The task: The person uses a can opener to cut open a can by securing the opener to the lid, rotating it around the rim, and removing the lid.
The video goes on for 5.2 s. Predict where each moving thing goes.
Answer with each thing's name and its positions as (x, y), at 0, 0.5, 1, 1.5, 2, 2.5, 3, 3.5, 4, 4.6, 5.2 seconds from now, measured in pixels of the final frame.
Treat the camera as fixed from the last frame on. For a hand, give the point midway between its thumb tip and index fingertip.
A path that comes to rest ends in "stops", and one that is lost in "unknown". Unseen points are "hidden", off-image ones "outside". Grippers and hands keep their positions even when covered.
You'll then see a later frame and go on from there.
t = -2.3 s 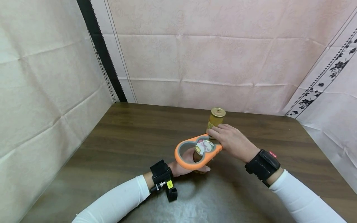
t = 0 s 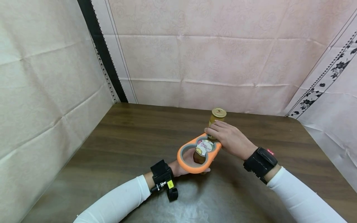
orange and gray jar opener: (202, 150) (203, 150) (203, 150) (203, 150) (203, 148) (203, 147) (203, 141) (203, 137) (207, 132) (213, 131) (218, 135)
white printed jar lid: (205, 147) (205, 147) (205, 148) (205, 148) (205, 147) (204, 145) (204, 141) (205, 138) (207, 137) (212, 137) (218, 139)
left hand: (208, 149) (208, 146) (206, 146) (210, 150) (210, 153) (212, 157) (210, 159) stops
right hand: (208, 136) (207, 135) (207, 135) (207, 138) (207, 141) (207, 143) (213, 143) (213, 146) (215, 149) (215, 153) (218, 155)

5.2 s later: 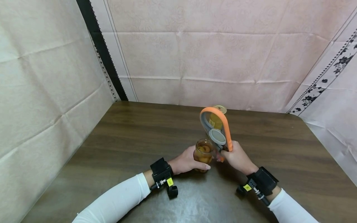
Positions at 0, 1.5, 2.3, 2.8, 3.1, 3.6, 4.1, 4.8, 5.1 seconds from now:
orange and gray jar opener: (218, 133) (232, 146) (231, 147) (231, 148) (231, 148) (231, 149) (232, 149) (227, 152) (222, 155)
glass jar of brown fruit: (203, 155) (203, 154) (197, 145) (193, 140) (190, 136) (188, 131) (187, 126) stops
white printed jar lid: (218, 137) (231, 144) (230, 145) (231, 145) (231, 145) (231, 145) (231, 147) (226, 150) (221, 153)
left hand: (210, 158) (209, 156) (204, 146) (199, 140) (196, 136) (193, 131) (193, 125) stops
right hand: (218, 153) (224, 164) (224, 165) (223, 165) (224, 165) (223, 167) (224, 168) (222, 171) (220, 174)

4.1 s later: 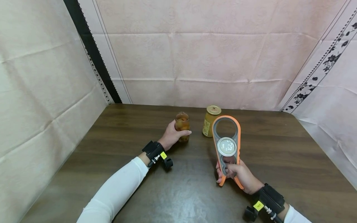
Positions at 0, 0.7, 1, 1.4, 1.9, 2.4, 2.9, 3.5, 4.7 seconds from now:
orange and gray jar opener: (227, 149) (222, 152) (218, 155) (214, 159) (212, 162) (212, 164) (212, 164) (214, 164) (215, 162)
glass jar of brown fruit: (182, 127) (181, 125) (181, 125) (180, 123) stops
white printed jar lid: (226, 147) (222, 150) (217, 153) (213, 156) (211, 160) (211, 161) (211, 161) (214, 160) (216, 159)
left hand: (188, 126) (186, 124) (186, 124) (185, 122) stops
right hand: (220, 168) (218, 172) (216, 175) (216, 177) (218, 179) (218, 179) (217, 172) (223, 165) (224, 171)

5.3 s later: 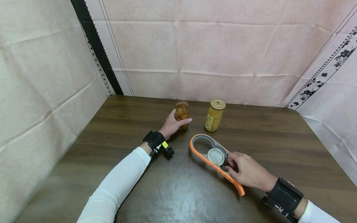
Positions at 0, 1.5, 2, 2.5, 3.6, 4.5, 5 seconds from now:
orange and gray jar opener: (215, 159) (224, 152) (227, 150) (235, 140) (233, 152) (227, 141) (223, 141)
white printed jar lid: (216, 157) (210, 167) stops
left hand: (186, 114) (183, 116) (176, 122) (188, 131) (205, 119) (216, 118) (217, 119)
right hand: (228, 169) (232, 163) (234, 161) (245, 158) (248, 158) (241, 148) (237, 148)

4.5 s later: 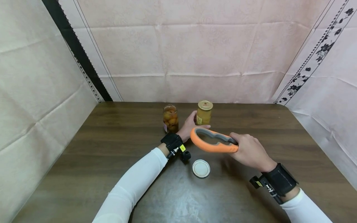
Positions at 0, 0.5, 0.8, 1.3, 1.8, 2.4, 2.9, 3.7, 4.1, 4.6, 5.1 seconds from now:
orange and gray jar opener: (216, 141) (213, 141) (212, 142) (212, 142) (213, 143) (213, 145) (213, 148) stops
yellow jar with gold lid: (204, 116) (204, 117) (202, 118) (200, 121) (199, 123) (195, 128) (186, 134) (176, 143) (173, 149) (174, 152) (173, 152)
left hand: (205, 118) (206, 119) (205, 120) (201, 123) (200, 125) (198, 130) (189, 135) (181, 145) (179, 151) (179, 155) (179, 155)

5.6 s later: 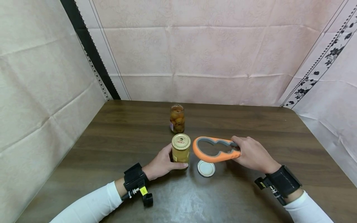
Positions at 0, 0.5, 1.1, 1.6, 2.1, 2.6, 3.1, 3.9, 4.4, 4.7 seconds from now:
orange and gray jar opener: (218, 149) (217, 148) (210, 145) (200, 144) (194, 142) (187, 143) (182, 144) (178, 145) stops
right hand: (231, 152) (229, 150) (224, 145) (217, 140) (212, 140) (206, 139) (201, 136) (196, 138) stops

